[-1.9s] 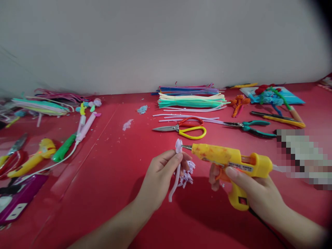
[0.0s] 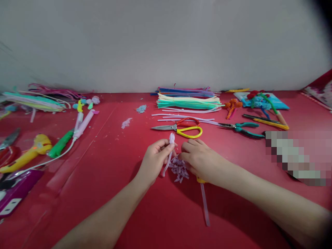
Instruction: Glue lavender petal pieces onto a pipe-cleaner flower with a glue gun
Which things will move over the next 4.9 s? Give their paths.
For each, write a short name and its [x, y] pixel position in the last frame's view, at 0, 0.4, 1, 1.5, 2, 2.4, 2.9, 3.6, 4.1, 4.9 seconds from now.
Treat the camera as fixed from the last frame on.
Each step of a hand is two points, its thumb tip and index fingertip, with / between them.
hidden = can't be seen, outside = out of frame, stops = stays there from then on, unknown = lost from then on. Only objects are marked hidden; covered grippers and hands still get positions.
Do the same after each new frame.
lavender pipe-cleaner flower with stem: [172, 143] [175, 146] [181, 155] [182, 155] [182, 152] stops
small lavender petal piece: hidden [182, 160] [183, 152] [184, 150] [184, 149] [184, 148] [184, 148] [185, 150] [184, 149] hidden
left hand: [158, 143]/[159, 146] [162, 147]/[163, 153] [167, 156]/[169, 159] [167, 156]/[169, 162] [169, 155]/[169, 162] [169, 155]/[169, 164] [169, 155]/[169, 164] [169, 156]/[168, 164] [169, 156]/[169, 165] [166, 152]/[166, 153]
right hand: [170, 160]/[165, 161] [168, 157]/[168, 160] [173, 148]/[173, 151] [172, 147]/[173, 149] [174, 150]/[171, 147] [173, 149]/[171, 149] [174, 149]/[171, 149] [175, 151]/[171, 151] [174, 151]/[171, 151] [184, 140]/[183, 142]

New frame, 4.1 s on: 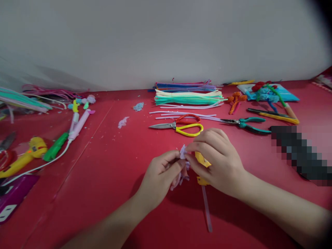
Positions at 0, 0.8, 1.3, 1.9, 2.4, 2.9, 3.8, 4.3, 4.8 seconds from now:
yellow hot glue gun with black cord: [205, 163] [205, 163] [203, 167] [225, 163] [228, 162] [248, 178] [236, 174] [235, 174] [221, 161]
lavender pipe-cleaner flower with stem: [183, 154] [181, 152] [179, 145] [192, 180] [200, 170] [176, 147] [177, 149] [177, 148] [166, 138]
left hand: [168, 158]/[168, 169] [164, 154]/[164, 155] [158, 149]/[158, 152] [186, 187]/[193, 205] [183, 176]/[180, 177] [161, 152]/[162, 163] [163, 153]/[165, 163] [162, 152]/[163, 163] [151, 144]/[154, 148]
right hand: [173, 153]/[170, 154] [184, 141]/[184, 142] [205, 175]/[193, 170] [182, 186]/[188, 174] [178, 175]/[185, 164] [203, 184]/[201, 183] [197, 177]/[203, 183] [195, 179]/[204, 185] [191, 168]/[195, 169]

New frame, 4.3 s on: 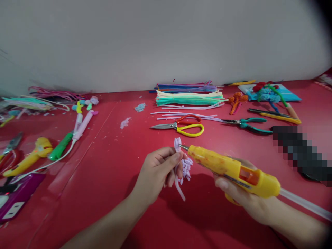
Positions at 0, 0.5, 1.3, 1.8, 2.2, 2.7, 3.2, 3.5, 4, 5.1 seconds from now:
yellow hot glue gun with black cord: [233, 172] [221, 160] [211, 167] [206, 172] stops
lavender pipe-cleaner flower with stem: [177, 147] [167, 138] [174, 143] [176, 146] [178, 148] [185, 154] stops
small lavender petal piece: hidden hidden hidden [184, 157] [183, 156] [188, 154] [188, 153] stops
left hand: [163, 152]/[164, 162] [152, 143]/[155, 148] [157, 146]/[159, 154] [161, 150]/[160, 161] [164, 153]/[163, 164] [168, 158]/[166, 171] [169, 160]/[167, 173] [170, 159]/[168, 171] [170, 158]/[169, 170] [168, 160]/[167, 172]
right hand: [195, 177]/[204, 183] [192, 167]/[196, 168] [167, 166]/[166, 166] [172, 157]/[168, 155] [170, 156]/[172, 151] [175, 149]/[176, 154] [174, 150]/[176, 154] [177, 150]/[176, 149] [175, 155]/[172, 150] [175, 156]/[172, 151]

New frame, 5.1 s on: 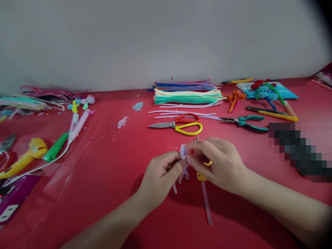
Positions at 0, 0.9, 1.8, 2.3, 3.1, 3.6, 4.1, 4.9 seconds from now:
yellow hot glue gun with black cord: [205, 168] [205, 168] [205, 168] [205, 168] [224, 169] stops
lavender pipe-cleaner flower with stem: [183, 154] [186, 158] [185, 156] [171, 141] stops
left hand: [166, 159]/[165, 172] [165, 162]/[164, 172] [164, 161]/[167, 169] [154, 148]/[160, 154] stops
right hand: [173, 155]/[170, 150] [177, 163]/[173, 160] [177, 161]/[174, 157] [202, 173]/[194, 164] [191, 178]/[191, 173] [190, 177]/[199, 180] [189, 176]/[199, 181] [188, 178]/[202, 182]

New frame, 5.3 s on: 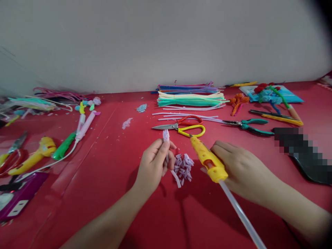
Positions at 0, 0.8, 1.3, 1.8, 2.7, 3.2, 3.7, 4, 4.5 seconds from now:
yellow hot glue gun with black cord: [210, 160] [209, 167] [209, 173] stops
lavender pipe-cleaner flower with stem: [166, 138] [172, 141] [179, 146] [178, 147] [187, 155] stops
small lavender petal piece: hidden hidden [187, 160] [185, 154] [190, 152] stops
left hand: [152, 142]/[156, 150] [157, 144]/[160, 153] [164, 150]/[163, 162] [165, 151]/[165, 162] [169, 159]/[170, 171] [169, 158]/[168, 172] [169, 160]/[168, 172] [168, 159]/[167, 174] [168, 160]/[167, 175]
right hand: [195, 166]/[198, 166] [171, 164]/[170, 166] [175, 156]/[172, 158] [172, 149]/[175, 154] [177, 151]/[177, 151] [174, 156]/[173, 153] stops

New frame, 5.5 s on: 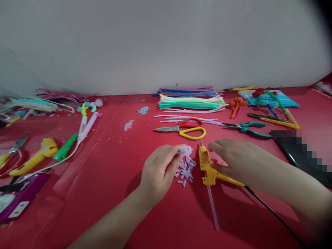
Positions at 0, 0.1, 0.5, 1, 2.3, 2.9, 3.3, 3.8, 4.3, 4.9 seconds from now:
yellow hot glue gun with black cord: [209, 170] [209, 170] [207, 165] [229, 170] [226, 172] [223, 172] [207, 164] [203, 172] stops
lavender pipe-cleaner flower with stem: [185, 151] [185, 151] [176, 145] [177, 146] [178, 146] [177, 144] [170, 140] [169, 140] [173, 141] [177, 145]
left hand: [162, 155]/[167, 149] [162, 155]/[166, 151] [158, 148]/[163, 155] [160, 148]/[162, 156] [162, 149]/[163, 158] [160, 147]/[162, 155] [153, 143]/[155, 149] [153, 142]/[155, 148] [157, 144]/[159, 151] [161, 149]/[165, 155]
right hand: [197, 161]/[192, 153] [204, 170]/[195, 161] [207, 171]/[197, 167] [192, 175]/[199, 179] [190, 175]/[202, 181] [189, 175]/[201, 181] [204, 169]/[198, 164] [166, 165]/[165, 165] [170, 154]/[165, 157] [169, 150]/[171, 152]

